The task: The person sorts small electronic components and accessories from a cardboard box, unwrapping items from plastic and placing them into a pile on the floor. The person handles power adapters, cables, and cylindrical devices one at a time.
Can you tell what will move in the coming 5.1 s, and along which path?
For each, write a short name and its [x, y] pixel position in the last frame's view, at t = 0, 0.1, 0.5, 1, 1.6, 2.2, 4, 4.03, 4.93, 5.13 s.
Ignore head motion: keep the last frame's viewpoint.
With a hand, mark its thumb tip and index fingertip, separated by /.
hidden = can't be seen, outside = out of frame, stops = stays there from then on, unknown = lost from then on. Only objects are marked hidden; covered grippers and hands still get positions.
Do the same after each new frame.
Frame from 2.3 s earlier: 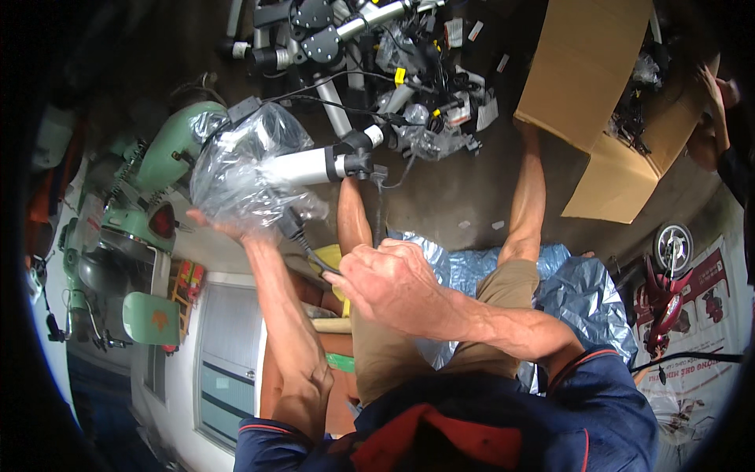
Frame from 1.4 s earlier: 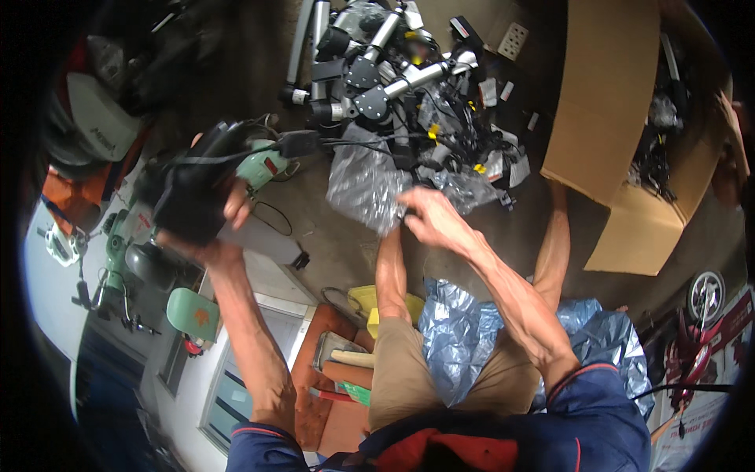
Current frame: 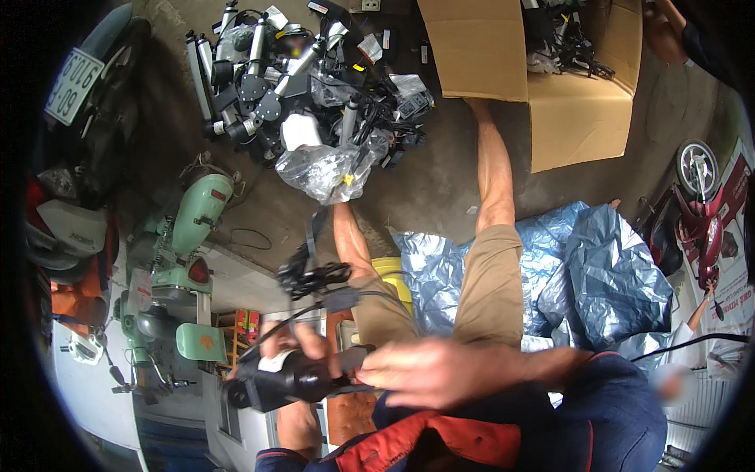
black and silver linear actuator: [289, 380] [273, 398] [221, 319] [248, 406] [352, 433] [610, 33] hidden hidden hidden hidden
power adapter in clear plastic bag: [324, 171] [303, 188] [314, 162] [244, 222] [508, 78] outside stops
black and silver linear actuator: [320, 128] [320, 128] [320, 128] [320, 128] [320, 128] [320, 128] [320, 128] [320, 128] [317, 190] [333, 213]
clear plastic bag with cable: hidden hidden hidden hidden hidden hidden [319, 165] [319, 163] [348, 268] [362, 305]
left hand: [243, 365]/[277, 350] [216, 389]/[238, 365] [190, 315]/[197, 291] [188, 379]/[186, 354] [306, 305]/[307, 239] [622, 12]/outside [318, 165]/[325, 163] [321, 169]/[328, 167] [353, 306]/[351, 283] [358, 346]/[358, 327]
right hand: [389, 358]/[365, 332] [392, 214]/[374, 198] [354, 146]/[348, 137] [316, 156]/[285, 140] [585, 70]/[574, 36] [630, 7]/[627, 4] [355, 169]/[357, 158] [355, 175]/[354, 164] [440, 139]/[440, 153] [402, 157]/[410, 162]

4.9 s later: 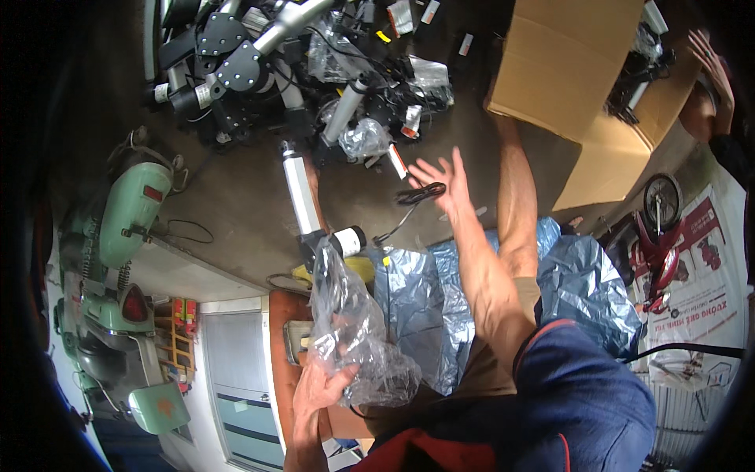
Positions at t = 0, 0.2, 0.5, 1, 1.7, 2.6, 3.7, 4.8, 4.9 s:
black and silver linear actuator: [316, 224] [342, 264] [350, 300] [664, 341] [690, 97] [635, 57] hidden hidden hidden
clear plastic bag with cable: [354, 330] [377, 377] [381, 410] [600, 431] [681, 208] [624, 103] stops
black and silver linear actuator: hidden hidden hidden hidden hidden hidden [384, 167] [612, 279] [624, 291]
left hand: [358, 372]/[345, 336] [371, 418]/[360, 389] [384, 450]/[362, 417] outside/[557, 446] [662, 227]/[659, 206] [547, 143]/[539, 131] [325, 137]/[320, 122] [392, 118]/[404, 123] [400, 121]/[411, 123]
right hand: [452, 149]/[437, 159] [399, 160]/[403, 165] [408, 196]/[403, 194] [564, 301]/[534, 294] [667, 130]/[668, 124] [616, 124]/[613, 117] [422, 222]/[417, 183] [599, 313]/[560, 316] [607, 320]/[570, 320]

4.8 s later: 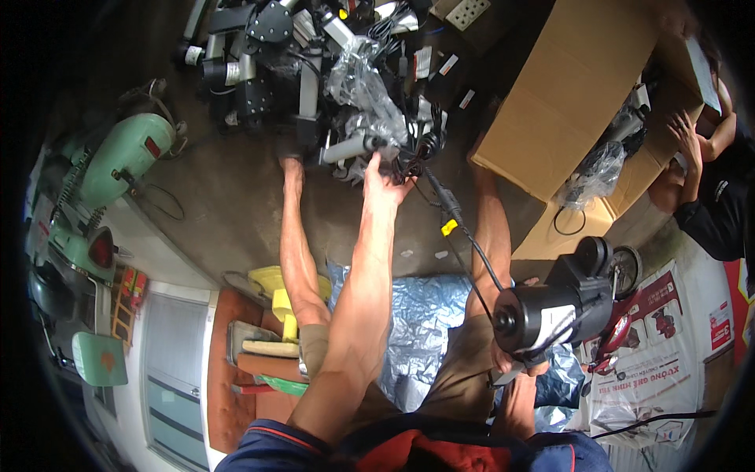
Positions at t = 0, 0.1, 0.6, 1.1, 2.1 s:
black and silver linear actuator: [554, 313] [566, 324] [626, 347] [570, 304] [491, 255]
power adapter in clear plastic bag: [363, 88] [363, 88] [363, 88] [357, 71] [323, 131]
left hand: [384, 150]/[392, 157] [390, 154]/[399, 158] [390, 222]/[399, 213] [368, 115]/[375, 113] [346, 198]/[341, 183]
right hand: [541, 341]/[505, 341] [548, 348]/[514, 346] [599, 376]/[574, 356] [565, 354]/[539, 325] [497, 317]/[484, 281]

